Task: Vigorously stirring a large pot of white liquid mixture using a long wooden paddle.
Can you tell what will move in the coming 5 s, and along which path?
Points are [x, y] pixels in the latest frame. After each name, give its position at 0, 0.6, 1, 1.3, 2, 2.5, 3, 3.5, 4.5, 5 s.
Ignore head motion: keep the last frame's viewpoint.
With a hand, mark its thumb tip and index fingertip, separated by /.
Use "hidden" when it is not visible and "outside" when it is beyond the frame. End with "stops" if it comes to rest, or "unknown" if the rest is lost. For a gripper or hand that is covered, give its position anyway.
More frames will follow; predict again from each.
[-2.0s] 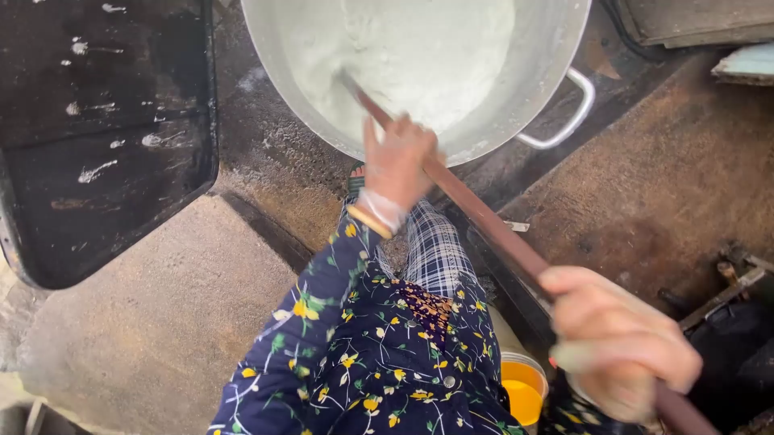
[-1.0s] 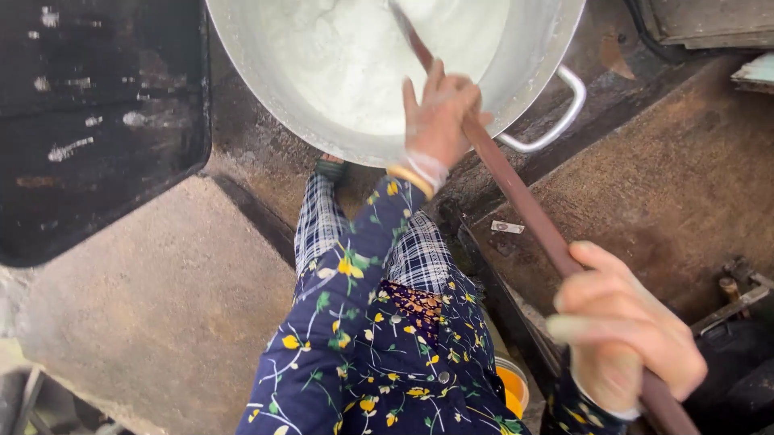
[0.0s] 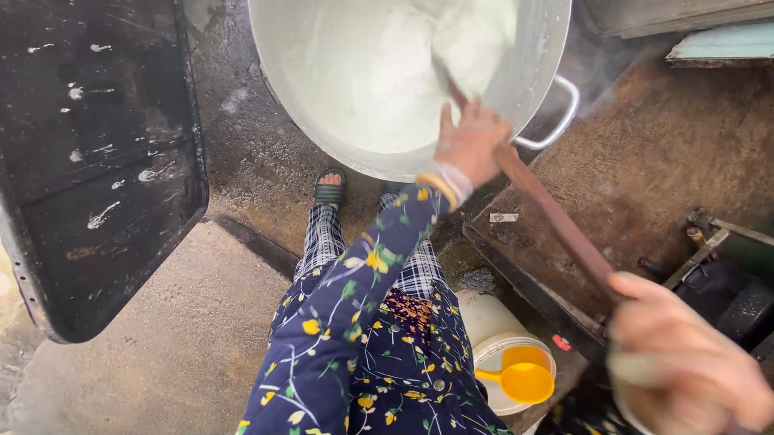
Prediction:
long wooden paddle: [542, 199] [437, 156] [537, 236] [435, 192] [469, 219] [502, 232] [528, 213] [456, 202] [518, 183] [482, 200]
left hand: [489, 158]/[502, 144] [433, 80]/[423, 70] [523, 201]/[503, 197] [424, 127]/[409, 125] [430, 148]/[411, 149] [472, 173]/[446, 172] [501, 159]/[488, 157] [434, 143]/[429, 128] [499, 151]/[496, 138] [460, 146]/[447, 146]
right hand: [638, 367]/[616, 371] [447, 286]/[434, 289] [637, 334]/[712, 404] [525, 362]/[498, 354] [607, 366]/[563, 361] [636, 371]/[627, 392] [633, 375]/[604, 374] [507, 331]/[487, 327] [601, 338]/[583, 304] [556, 370]/[529, 371]

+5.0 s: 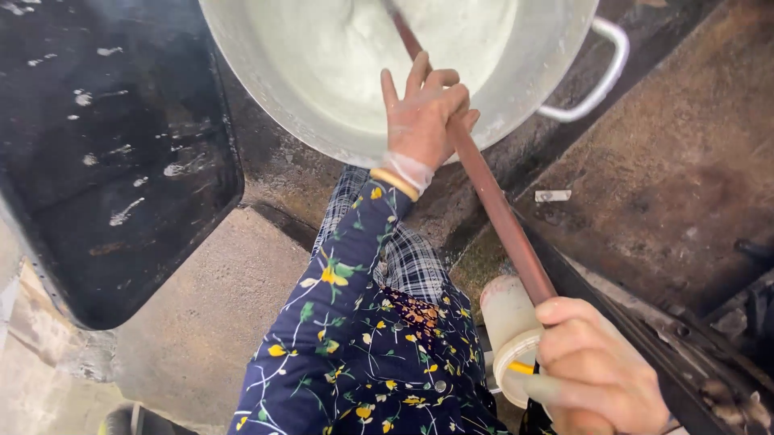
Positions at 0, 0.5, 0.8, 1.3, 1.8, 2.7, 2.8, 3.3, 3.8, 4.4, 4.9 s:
long wooden paddle: [487, 188] [436, 212] [506, 241] [408, 213] [564, 239] [505, 280] [471, 260] [528, 294] [443, 168] [466, 237] [478, 184]
left hand: [474, 121]/[458, 122] [419, 165]/[418, 132] [506, 177]/[498, 171] [405, 143]/[391, 143] [556, 169]/[534, 166] [496, 198]/[475, 203] [459, 175]/[438, 188] [507, 202]/[486, 205] [443, 91]/[432, 88] [455, 181]/[430, 189] [502, 130]/[498, 124]
right hand: [555, 411]/[528, 402] [481, 365]/[472, 367] [540, 417]/[511, 394] [454, 378]/[435, 374] outside/[561, 425] outside outside outside [459, 311]/[437, 318] outside [439, 363]/[423, 340]

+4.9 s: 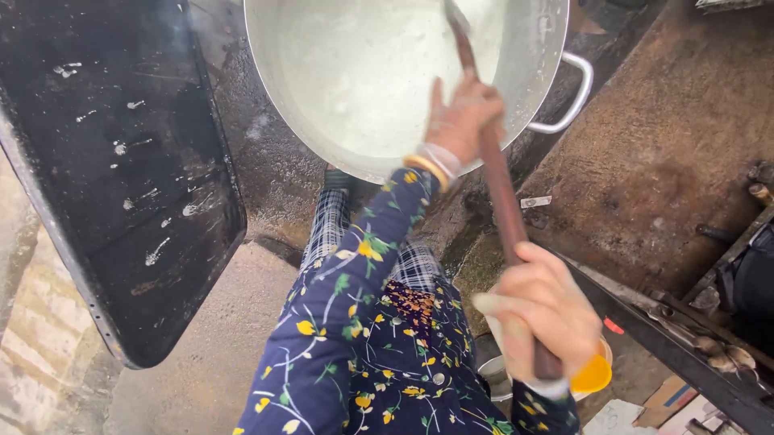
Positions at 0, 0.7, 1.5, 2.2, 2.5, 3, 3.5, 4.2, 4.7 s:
long wooden paddle: [499, 184] [512, 217] [517, 259] [476, 238] [527, 241] [518, 224] [504, 214] [482, 168] [584, 221]
left hand: [504, 141]/[499, 136] [490, 166]/[489, 156] [496, 197]/[477, 199] [456, 171]/[442, 175] [511, 181]/[497, 181] [502, 165]/[492, 165] [488, 154]/[477, 154] [468, 101]/[459, 97] [557, 187]/[546, 186]
right hand: [508, 317]/[485, 307] [564, 348]/[532, 339] [625, 405]/[591, 392] [562, 393]/[541, 395] [619, 391]/[583, 376] [589, 378]/[558, 381] [587, 372]/[545, 354] [554, 311]/[507, 299] [717, 329]/[756, 330]

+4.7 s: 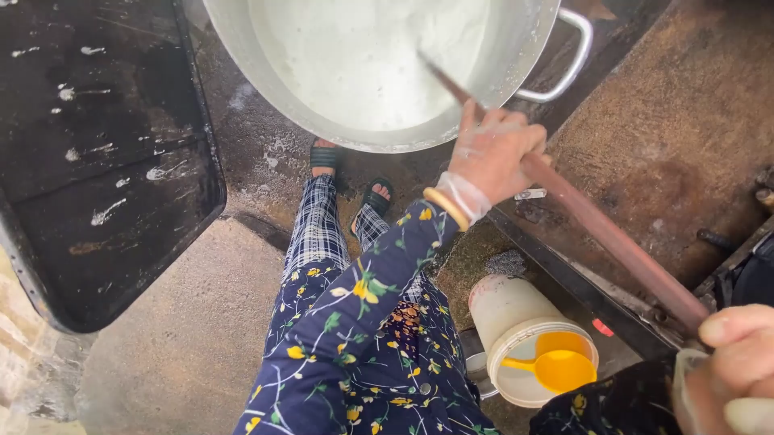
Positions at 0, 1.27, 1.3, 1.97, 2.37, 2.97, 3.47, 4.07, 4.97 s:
long wooden paddle: [574, 202] [568, 214] [563, 220] [509, 244] [445, 173] [444, 167] [465, 203] [479, 217] [488, 161]
left hand: [547, 163]/[536, 163] [537, 183]/[524, 180] [521, 184]/[511, 182] [489, 166]/[475, 167] [439, 105]/[429, 101] [440, 102]/[430, 103] [443, 127]/[428, 128] [453, 149]/[440, 143] [467, 110]/[462, 101]
right hand: [719, 329]/[765, 333] [747, 325]/[727, 334] [706, 325]/[732, 364] [591, 414]/[542, 395] [501, 301]/[464, 310] [508, 308]/[470, 313] [576, 358]/[530, 353] [598, 386]/[545, 365] [560, 310]/[516, 307]

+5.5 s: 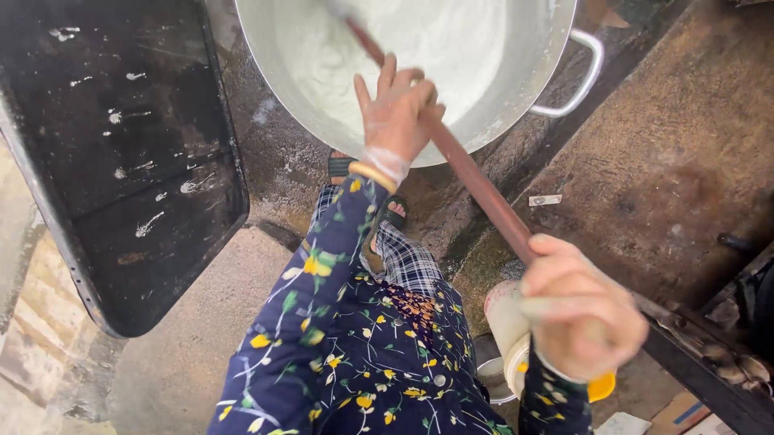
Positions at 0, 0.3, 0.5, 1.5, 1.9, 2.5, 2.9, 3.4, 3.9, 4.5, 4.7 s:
long wooden paddle: [473, 180] [551, 204] [493, 204] [539, 198] [474, 188] [483, 190] [495, 223] [516, 148] [472, 178] [494, 240] [439, 207]
left hand: [446, 111]/[436, 113] [520, 152]/[509, 150] [462, 146]/[442, 163] [516, 144]/[506, 137] [456, 118]/[445, 116] [469, 119]/[458, 122] [460, 161]/[446, 174] [511, 87]/[508, 78] [448, 110]/[430, 121] [460, 179]/[458, 169] [405, 176]/[396, 134]
right hand: [590, 328]/[530, 317] [684, 359]/[666, 359] [671, 401]/[604, 378] [605, 381]/[600, 371] [548, 318]/[507, 323] [573, 352]/[525, 322] [676, 377]/[636, 338] [560, 301]/[530, 292] [629, 359]/[566, 341] [596, 414]/[546, 385] [485, 287]/[457, 296]

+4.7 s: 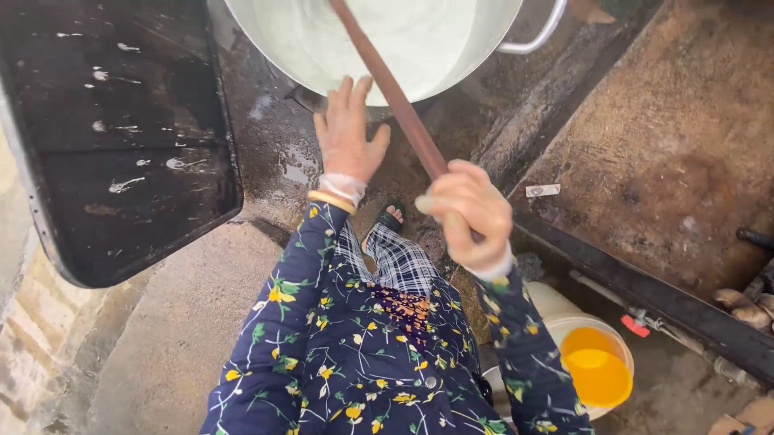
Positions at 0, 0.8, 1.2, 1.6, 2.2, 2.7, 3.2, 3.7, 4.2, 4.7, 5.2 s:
long wooden paddle: [400, 108] [416, 182] [399, 124] [362, 114] [397, 168] [406, 148] [362, 125] [393, 151] [431, 186] [442, 117] [387, 86]
left hand: [385, 130]/[373, 82] [411, 134]/[398, 140] [417, 96]/[410, 87] [377, 86]/[363, 94] [406, 139]/[393, 137] [424, 116]/[425, 108] [377, 92]/[376, 76] [388, 106]/[379, 107] [431, 140]/[418, 141] [447, 86]/[446, 75] [389, 63]/[376, 64]
right hand: [455, 203]/[425, 213] [477, 308]/[440, 308] [384, 227]/[352, 218] [355, 229]/[324, 234] [407, 299]/[360, 298] [382, 296]/[349, 252] [359, 231]/[323, 225] [438, 263]/[400, 275] [485, 331]/[438, 321] [455, 230]/[420, 222] [469, 189]/[410, 198]

